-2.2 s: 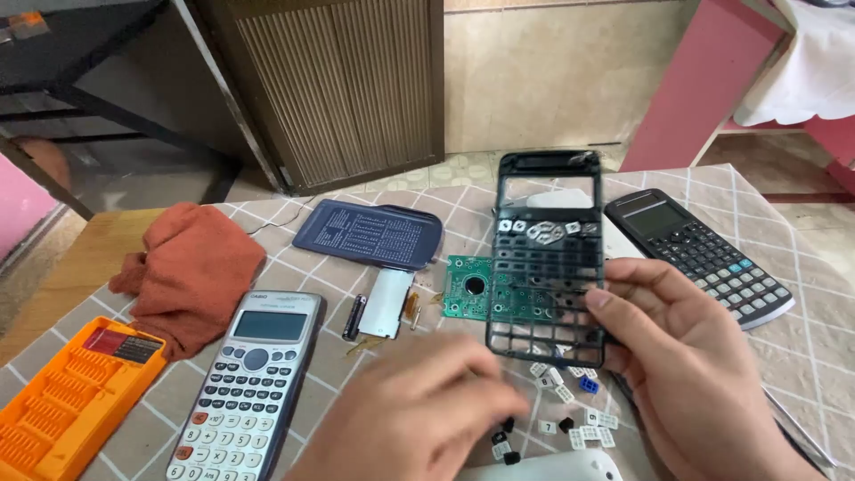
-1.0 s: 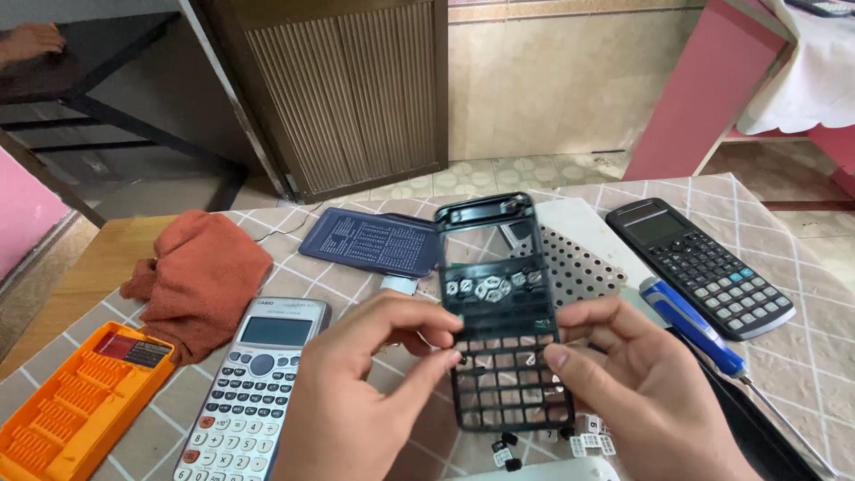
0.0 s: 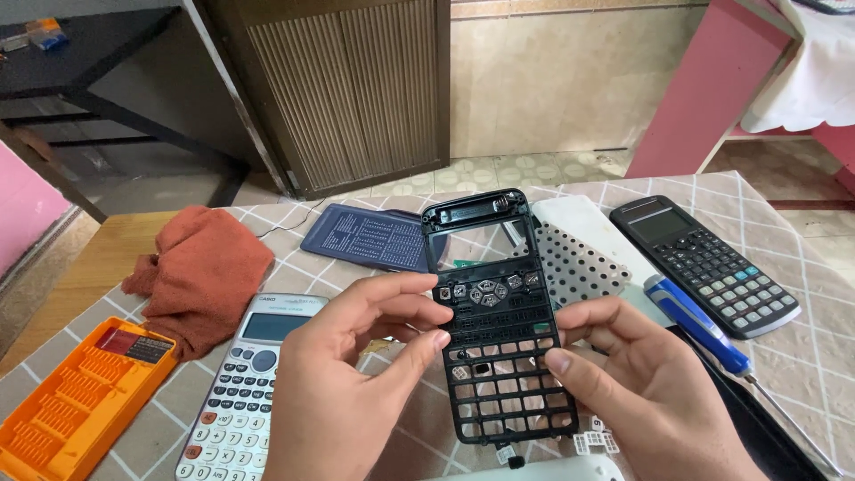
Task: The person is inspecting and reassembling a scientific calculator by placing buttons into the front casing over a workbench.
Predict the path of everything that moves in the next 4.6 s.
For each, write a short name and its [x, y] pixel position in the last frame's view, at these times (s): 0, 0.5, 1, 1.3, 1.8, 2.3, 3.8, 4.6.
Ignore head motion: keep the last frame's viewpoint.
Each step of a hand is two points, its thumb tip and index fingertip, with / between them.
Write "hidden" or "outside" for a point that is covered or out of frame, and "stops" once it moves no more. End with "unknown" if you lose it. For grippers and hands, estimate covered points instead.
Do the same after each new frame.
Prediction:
black calculator front casing: [497, 317] [541, 273] [545, 277] [561, 268] [523, 296] [499, 317] [458, 345] [469, 340]
small black calculator key: [514, 434] [514, 434] [495, 431] [484, 429] [438, 327] [453, 332] hidden hidden
left hand: [441, 333]/[435, 284] [448, 382]/[460, 371] [473, 448]/[546, 415] [470, 438]/[515, 418] [436, 336]/[423, 299] [446, 337]/[433, 292] [503, 371]/[488, 366] [496, 368]/[496, 357]
right hand: [555, 357]/[555, 325] [596, 321]/[598, 293] [598, 320]/[604, 293] [610, 316]/[617, 295] [573, 333]/[573, 308] [552, 354]/[549, 324] [512, 426]/[506, 365] [520, 415]/[510, 356]

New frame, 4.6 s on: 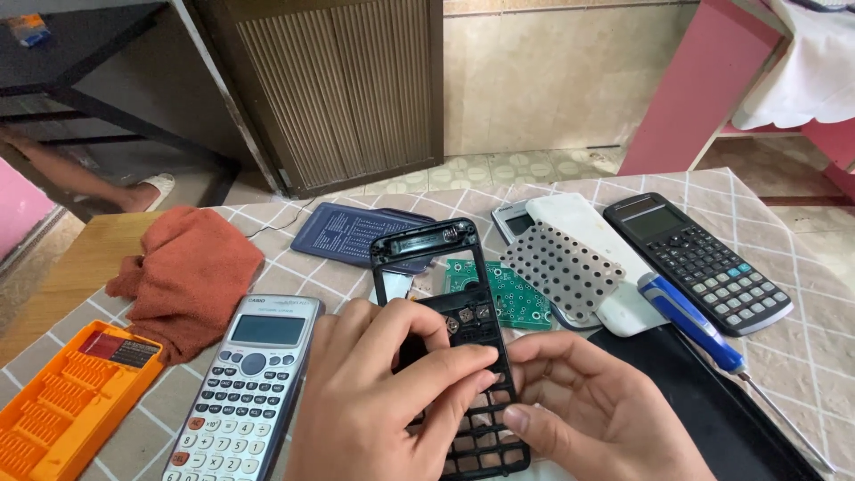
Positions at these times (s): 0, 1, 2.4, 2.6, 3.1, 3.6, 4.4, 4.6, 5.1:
black calculator front casing: [461, 339] [493, 292] [493, 287] [490, 291] [480, 302] [486, 301] [508, 277] [506, 279] [499, 287]
small black calculator key: [456, 354] [456, 354] [456, 354] hidden hidden hidden hidden [441, 379] [441, 388]
left hand: [488, 367]/[488, 357] [441, 334]/[452, 320] [435, 333]/[450, 321] [446, 340]/[451, 332] [455, 345]/[472, 330] [452, 338]/[461, 336] [445, 379]/[458, 349] [438, 386]/[444, 373] [423, 391]/[439, 377]
right hand: [514, 414]/[503, 355] [548, 365]/[547, 313] [547, 348]/[547, 301] [548, 354]/[546, 304] [544, 361]/[539, 309] [547, 356]/[541, 307] [566, 336]/[563, 291] [565, 338]/[562, 293] [561, 340]/[557, 295]

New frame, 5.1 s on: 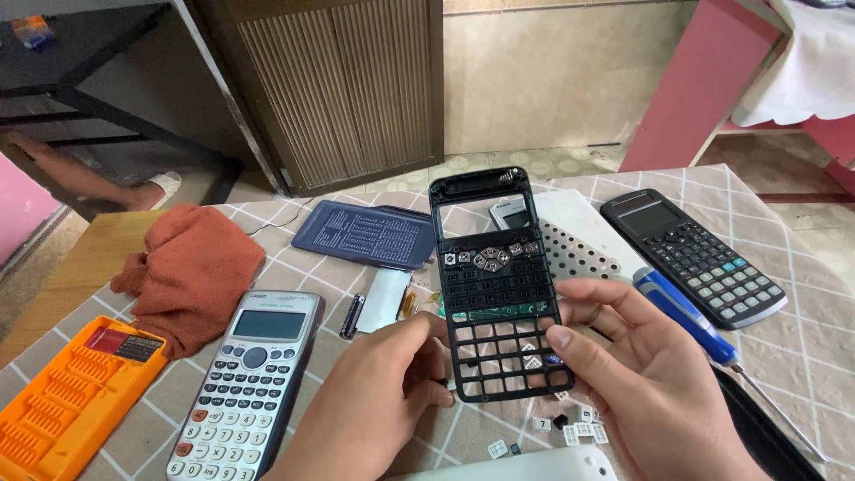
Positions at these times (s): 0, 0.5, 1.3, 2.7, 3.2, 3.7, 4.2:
black calculator front casing: [498, 283] [496, 295] [476, 311] [509, 280] [490, 301] [474, 320] [470, 319]
small black calculator key: [441, 382] [432, 382] [432, 382] [432, 382] [419, 326] hidden hidden
left hand: [424, 385]/[439, 371] [428, 319]/[441, 319] [447, 342]/[461, 296] [444, 352]/[424, 351] [415, 340]/[422, 321] [440, 352]/[457, 320] [451, 359]/[469, 308]
right hand: [559, 334]/[555, 290] [553, 341]/[553, 297] [539, 364]/[543, 312] [563, 335]/[575, 298] [545, 349]/[555, 309] [532, 369]/[539, 329] [533, 373]/[539, 327]

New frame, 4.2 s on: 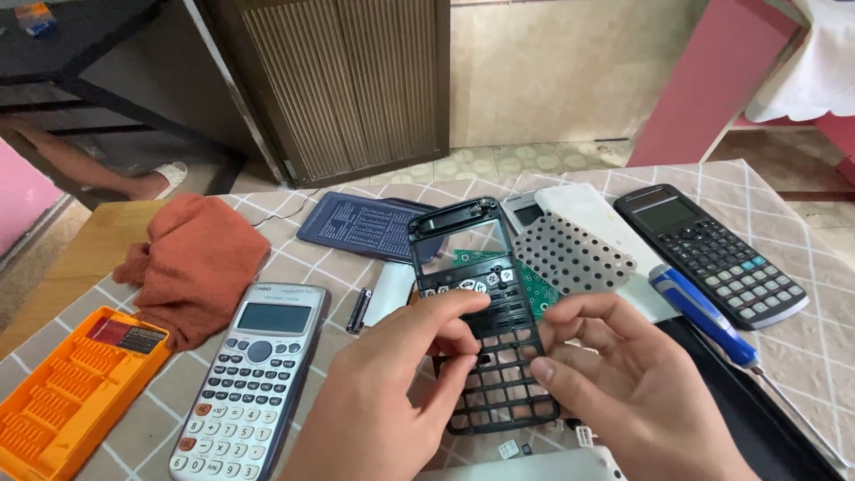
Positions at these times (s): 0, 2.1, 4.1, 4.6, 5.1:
black calculator front casing: [482, 315] [473, 307] [492, 297] [487, 306] [478, 307]
right hand: [545, 371]/[552, 324] [530, 357]/[548, 323] [559, 356]/[578, 318] [556, 365]/[574, 323] [541, 359]/[555, 319]

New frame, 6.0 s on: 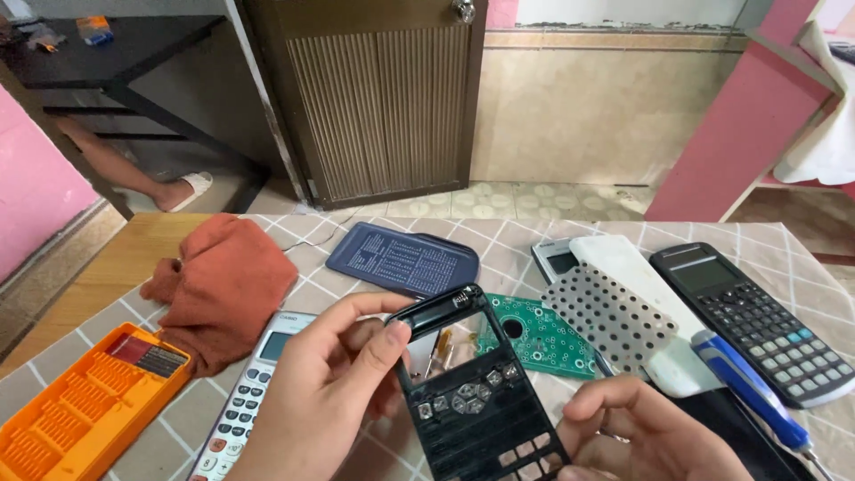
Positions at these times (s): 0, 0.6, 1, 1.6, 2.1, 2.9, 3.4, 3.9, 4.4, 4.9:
black calculator front casing: [474, 408] [452, 409] [458, 409] [477, 428] [479, 427] [483, 430] [478, 428] [436, 408] [432, 408] [446, 410]
small black calculator key: hidden hidden hidden [547, 470] [571, 456] hidden hidden hidden hidden hidden
small black calculator key: hidden [511, 400] [511, 400] [511, 400] [511, 400] [511, 400] [511, 400] [511, 400] [516, 419] [521, 440]
left hand: [402, 324]/[416, 309] [396, 313]/[411, 296] [406, 320]/[419, 302] [431, 340]/[443, 319] [431, 340]/[443, 322] [437, 344]/[449, 328] [431, 339]/[443, 324] [388, 314]/[408, 297] [383, 310]/[403, 293] [389, 316]/[408, 296]
right hand: [581, 459]/[574, 410] outside [558, 452]/[558, 446] [556, 479]/[572, 429] [583, 446]/[575, 389] [495, 460]/[488, 469] [514, 456]/[490, 479] outside [536, 430]/[509, 399] [541, 425]/[509, 377]

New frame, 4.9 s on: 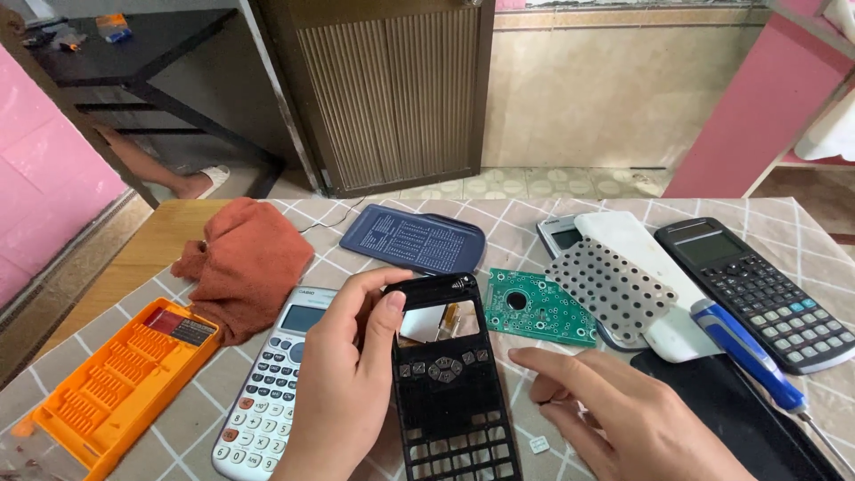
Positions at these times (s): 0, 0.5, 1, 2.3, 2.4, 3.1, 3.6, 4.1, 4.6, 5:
black calculator front casing: [450, 387] [473, 399] [482, 403] [427, 368] [432, 370] [439, 375] [436, 372] [457, 385] [470, 395] [472, 396]
small black calculator key: [524, 418] [530, 439] hidden hidden hidden hidden hidden hidden hidden hidden
left hand: [395, 297]/[414, 279] [417, 308]/[433, 289] [429, 310]/[448, 293] [355, 275]/[373, 257] [360, 276]/[380, 259] [379, 286]/[396, 271] [375, 285]/[387, 268] [403, 301]/[416, 283] [418, 309]/[429, 293] [419, 308]/[430, 292]
right hand: [545, 405]/[514, 358] [536, 455]/[531, 372] [536, 461]/[522, 389] [525, 472]/[484, 436] [530, 471]/[496, 439] [540, 459]/[518, 457] outside [560, 444]/[547, 433] [560, 427]/[539, 411] [556, 434]/[531, 423]

